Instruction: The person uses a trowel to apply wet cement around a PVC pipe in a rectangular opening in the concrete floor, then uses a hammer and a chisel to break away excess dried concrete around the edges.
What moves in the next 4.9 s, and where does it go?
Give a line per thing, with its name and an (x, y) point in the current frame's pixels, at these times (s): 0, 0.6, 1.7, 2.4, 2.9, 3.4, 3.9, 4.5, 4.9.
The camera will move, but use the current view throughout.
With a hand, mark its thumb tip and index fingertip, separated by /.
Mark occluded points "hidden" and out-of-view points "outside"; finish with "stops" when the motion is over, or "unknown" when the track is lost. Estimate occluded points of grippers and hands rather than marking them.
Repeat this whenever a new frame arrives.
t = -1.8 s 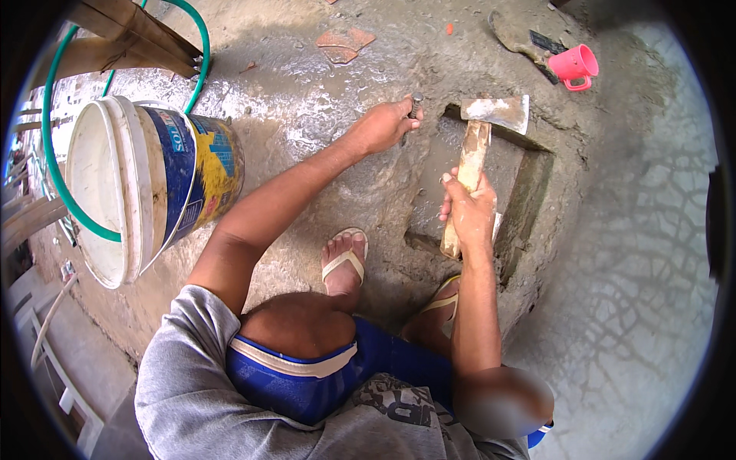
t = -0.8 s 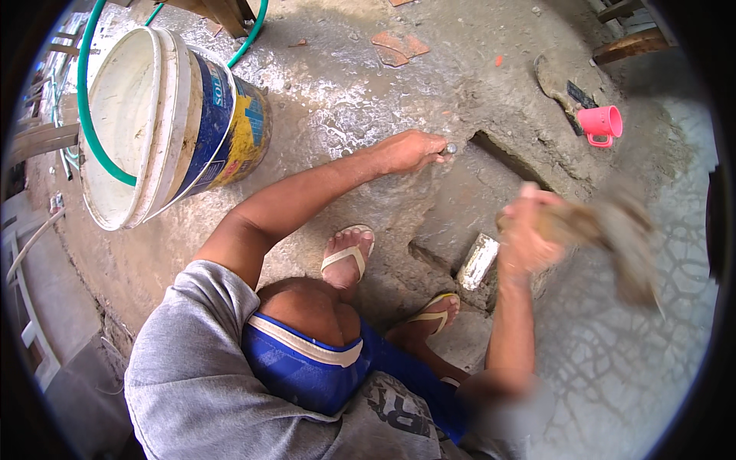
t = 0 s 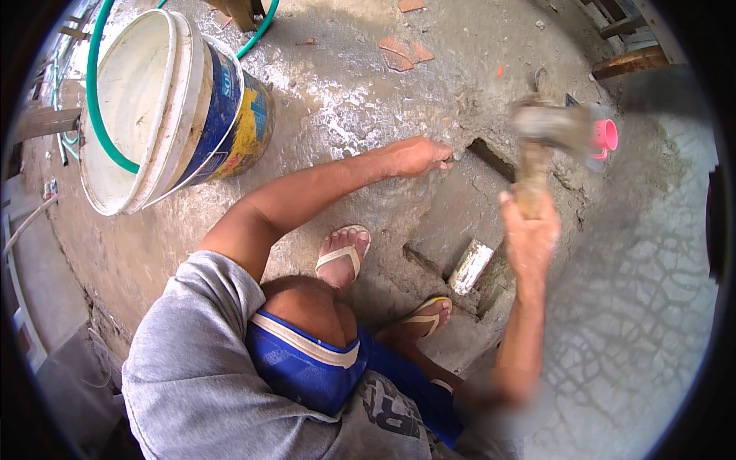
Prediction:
wooden-handled hatchet hammer: (535, 159) (625, 250) (500, 194) (490, 195) (623, 252) (607, 242) (549, 205) (510, 194) (538, 182)
thin metal chisel: (451, 159) (451, 157) (448, 160) (452, 152) (475, 152) (463, 152) (458, 152) (456, 132) (460, 142)
left hand: (446, 168)/(445, 163) (447, 162)/(445, 165) (448, 167)/(441, 160) (452, 157)/(449, 155) (466, 159)/(459, 154) (461, 157)/(456, 154) (454, 159)/(452, 154) (460, 130)/(460, 130) (457, 148)/(454, 144)
right hand: (511, 199)/(521, 195) (550, 201)/(561, 198) (475, 224)/(482, 219) (466, 219)/(470, 218) (575, 208)/(583, 216) (550, 203)/(559, 203) (500, 198)/(509, 194) (478, 209)/(485, 205) (506, 203)/(515, 200)

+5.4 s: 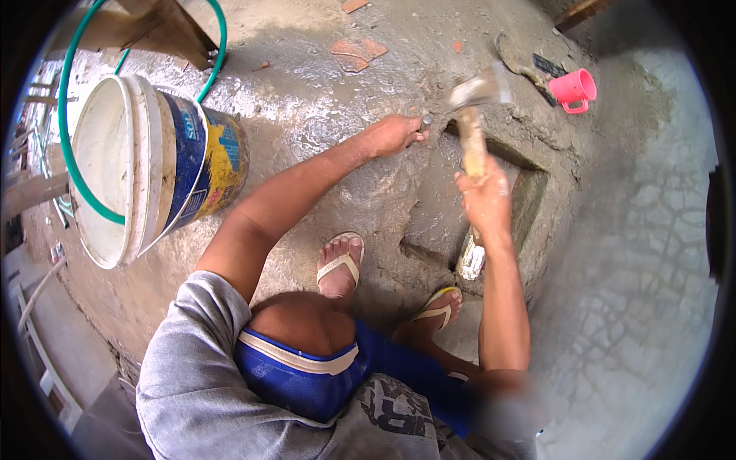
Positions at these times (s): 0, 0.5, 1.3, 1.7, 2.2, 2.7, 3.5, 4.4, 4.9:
wooden-handled hatchet hammer: (471, 132) (461, 155) (446, 194) (426, 200) (455, 172) (475, 163) (554, 184) (596, 185) (461, 183)
thin metal chisel: (420, 128) (407, 131) (409, 112) (406, 143) (408, 144) (415, 151) (425, 153) (413, 153) (397, 149)
left hand: (421, 137)/(418, 135) (412, 132)/(412, 130) (414, 115)/(417, 114) (406, 148)/(406, 144) (409, 152)/(411, 146) (416, 154)/(416, 152) (424, 160)/(425, 157) (419, 162)/(417, 160) (401, 149)/(403, 147)
right hand: (463, 173)/(473, 163) (443, 186)/(450, 177) (425, 212)/(432, 212) (408, 218)/(413, 215) (429, 196)/(434, 195) (444, 184)/(452, 179) (506, 191)/(511, 181) (515, 166)/(520, 163) (435, 190)/(443, 189)

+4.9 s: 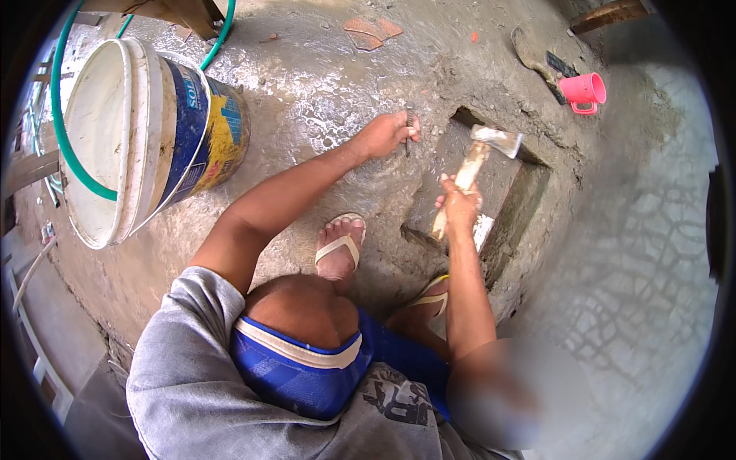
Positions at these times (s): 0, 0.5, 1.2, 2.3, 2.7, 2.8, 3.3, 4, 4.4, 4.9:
wooden-handled hatchet hammer: (469, 171) (438, 164) (563, 120) (448, 138) (458, 130) (495, 113) (445, 169) (441, 177) (464, 189) (456, 189)
thin metal chisel: (408, 131) (405, 135) (383, 104) (380, 113) (369, 125) (367, 125) (385, 115) (384, 116) (390, 130) (383, 132)
left hand: (412, 131)/(414, 130) (411, 133)/(413, 133) (383, 101)/(387, 97) (383, 111)/(386, 109) (372, 124)/(375, 122) (373, 127)/(376, 124) (389, 117)/(393, 110) (384, 114)/(387, 108) (391, 130)/(395, 128) (389, 136)/(391, 133)
right hand: (443, 176)/(451, 176) (410, 170)/(423, 169) (541, 101)/(544, 105) (419, 137)/(431, 145) (437, 127)/(444, 131) (480, 103)/(483, 107) (425, 182)/(429, 181) (422, 199)/(425, 184) (443, 201)/(447, 183) (441, 193)/(438, 190)

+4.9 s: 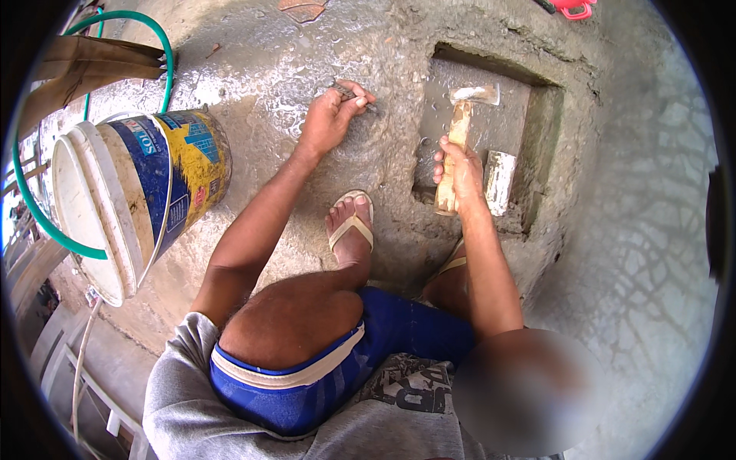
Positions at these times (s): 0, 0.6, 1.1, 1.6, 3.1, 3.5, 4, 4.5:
wooden-handled hatchet hammer: (458, 136) (457, 113) (641, 107) (533, 88) (504, 84) (445, 99) (419, 100) (431, 98)
thin metal chisel: (355, 99) (365, 96) (394, 93) (402, 90) (383, 84) (378, 93) (385, 100) (388, 99)
left hand: (363, 101)/(364, 96) (376, 101)/(376, 101) (390, 103)/(390, 102) (399, 102)/(397, 98) (391, 98)/(387, 92) (386, 108)/(382, 103) (392, 113)/(387, 109) (393, 112)/(389, 108)
right hand: (442, 145)/(439, 142) (438, 134)/(444, 127) (486, 92)/(511, 62) (479, 110)/(492, 97) (470, 116)/(478, 101) (440, 140)/(452, 132) (452, 105)/(460, 88) (461, 129)/(463, 115)

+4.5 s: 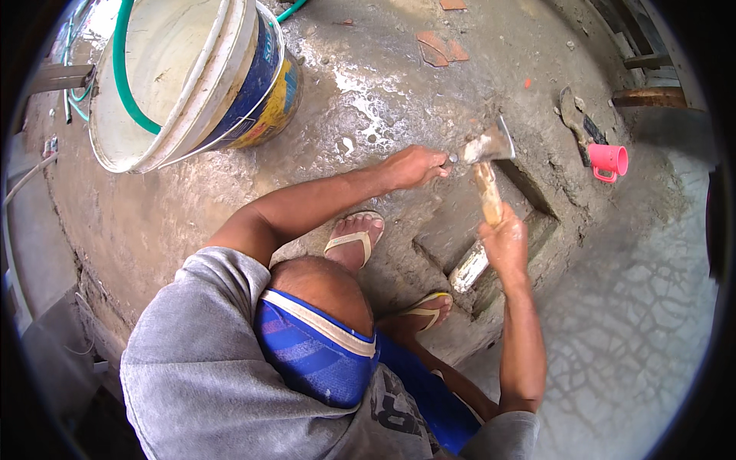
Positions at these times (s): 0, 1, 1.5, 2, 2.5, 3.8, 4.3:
wooden-handled hatchet hammer: (488, 184) (599, 177) (621, 200) (514, 205) (513, 192) (620, 233) (449, 231)
thin metal chisel: (447, 162) (443, 166) (443, 166) (430, 159) (448, 167) (431, 137) (394, 186)
left hand: (445, 174)/(443, 169) (445, 178)/(442, 172) (441, 177)/(436, 172) (430, 161)/(429, 161) (447, 175)/(443, 169) (435, 139)/(436, 139) (404, 200)/(402, 201)
right hand: (494, 215)/(501, 207) (553, 193)/(562, 188) (567, 188)/(575, 191) (481, 218)/(491, 215) (488, 216)/(498, 209) (576, 223)/(584, 226) (454, 259)/(462, 245)

